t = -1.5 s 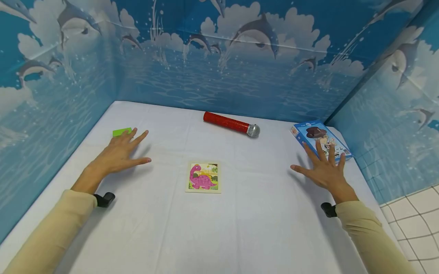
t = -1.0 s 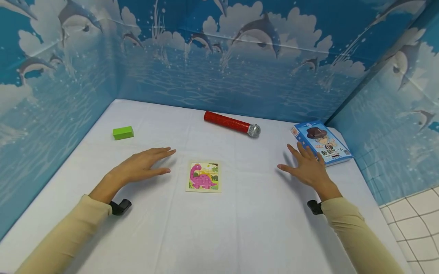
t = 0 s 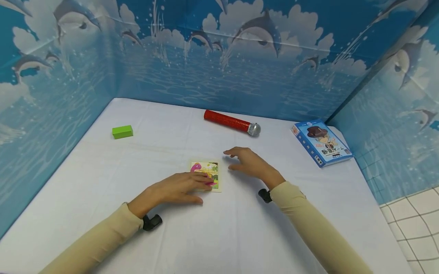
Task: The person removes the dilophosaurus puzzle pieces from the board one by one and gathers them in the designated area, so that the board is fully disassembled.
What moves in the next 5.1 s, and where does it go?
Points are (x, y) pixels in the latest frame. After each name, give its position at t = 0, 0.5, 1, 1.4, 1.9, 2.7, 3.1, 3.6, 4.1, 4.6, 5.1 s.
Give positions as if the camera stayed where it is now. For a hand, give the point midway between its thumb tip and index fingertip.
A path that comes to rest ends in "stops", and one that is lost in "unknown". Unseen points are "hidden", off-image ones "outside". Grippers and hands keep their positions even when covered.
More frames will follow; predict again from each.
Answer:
pink dinosaur-head puzzle piece: (196, 167) (196, 167) (195, 167) (195, 167) (195, 166) (198, 164) (223, 167) (234, 168) stops
left hand: (213, 196) (200, 190) (197, 193) stops
right hand: (233, 161) (210, 163) (203, 167) (201, 166) (202, 165) (205, 160) (229, 160) (240, 165) (239, 165) (226, 162) (212, 166)

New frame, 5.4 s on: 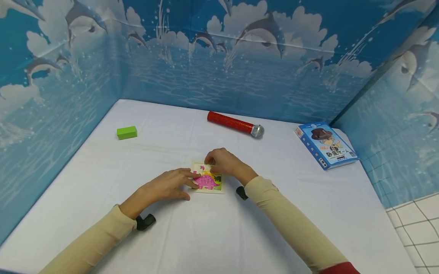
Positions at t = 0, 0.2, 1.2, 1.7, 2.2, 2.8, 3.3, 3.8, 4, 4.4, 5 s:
pale puzzle piece with pink tab: (206, 168) (206, 167) (205, 166) (247, 170) (252, 171) (249, 171) hidden hidden hidden hidden (252, 171)
leafy corner puzzle piece: (217, 168) (217, 168) (217, 168) (217, 168) (217, 168) (217, 168) (217, 168) (216, 167) (216, 167) (216, 166) (238, 165)
right hand: (214, 168) (214, 168) (214, 163) (254, 165) (260, 168) (251, 165) (225, 169) (224, 169) (224, 169) (224, 167) (248, 163)

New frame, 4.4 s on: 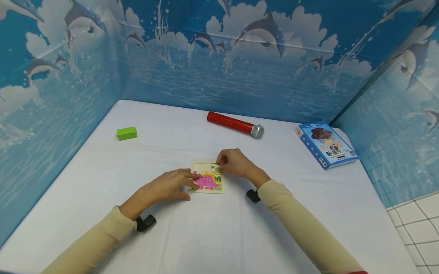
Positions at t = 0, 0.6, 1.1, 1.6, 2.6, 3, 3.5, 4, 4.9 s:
leafy corner puzzle piece: (217, 167) (239, 165) (269, 172) stops
pink and green edge puzzle piece: hidden hidden hidden hidden (198, 178) (198, 177) (198, 177) (220, 180) (236, 184)
right hand: (225, 167) (248, 163) (278, 171) (276, 170) (208, 174) (208, 175) (207, 174) (231, 177) (246, 182)

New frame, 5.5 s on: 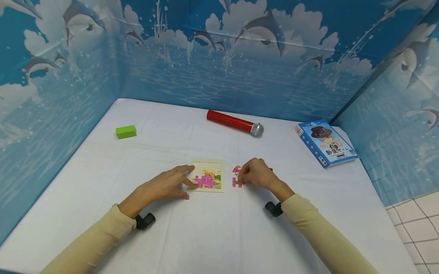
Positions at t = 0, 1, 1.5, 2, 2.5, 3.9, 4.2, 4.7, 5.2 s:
pink and yellow puzzle piece: (206, 177) (206, 177) (207, 175) (207, 176) (207, 176) (217, 178) (244, 181) (255, 185) (255, 185)
right hand: (246, 180) (215, 173) (214, 171) (214, 172) (213, 173) (226, 172) (252, 175) (263, 179) (258, 176)

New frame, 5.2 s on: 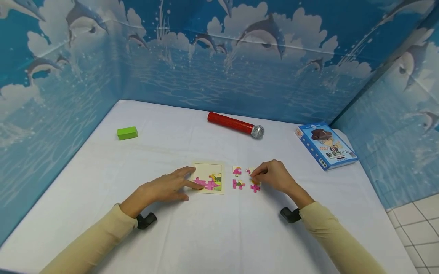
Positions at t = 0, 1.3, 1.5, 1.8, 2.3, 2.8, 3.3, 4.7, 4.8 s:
yellow and green puzzle piece: (217, 179) (216, 178) (216, 178) (216, 177) (216, 178) (217, 176) (243, 179) (271, 188) (271, 188)
right hand: (258, 177) (225, 175) (225, 176) (221, 178) (222, 178) (222, 175) (249, 177) (272, 180) (264, 179)

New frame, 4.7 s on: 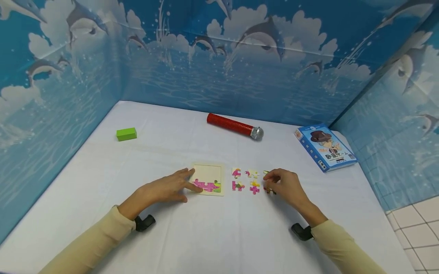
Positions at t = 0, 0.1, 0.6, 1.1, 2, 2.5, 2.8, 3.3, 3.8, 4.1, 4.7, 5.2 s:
pink and lime corner puzzle piece: (198, 184) (198, 184) (198, 184) (198, 186) (197, 183) (233, 200) (236, 204) stops
pink dinosaur-belly puzzle piece: (207, 187) (207, 187) (207, 187) (207, 187) (207, 187) (207, 187) (207, 187) (207, 187) (207, 187) (205, 187) (206, 187) (215, 191)
right hand: (271, 182) (263, 181) (211, 183) (204, 183) (205, 180) (239, 195) (243, 198) (241, 198) (217, 186) (216, 185) (216, 184) (225, 189)

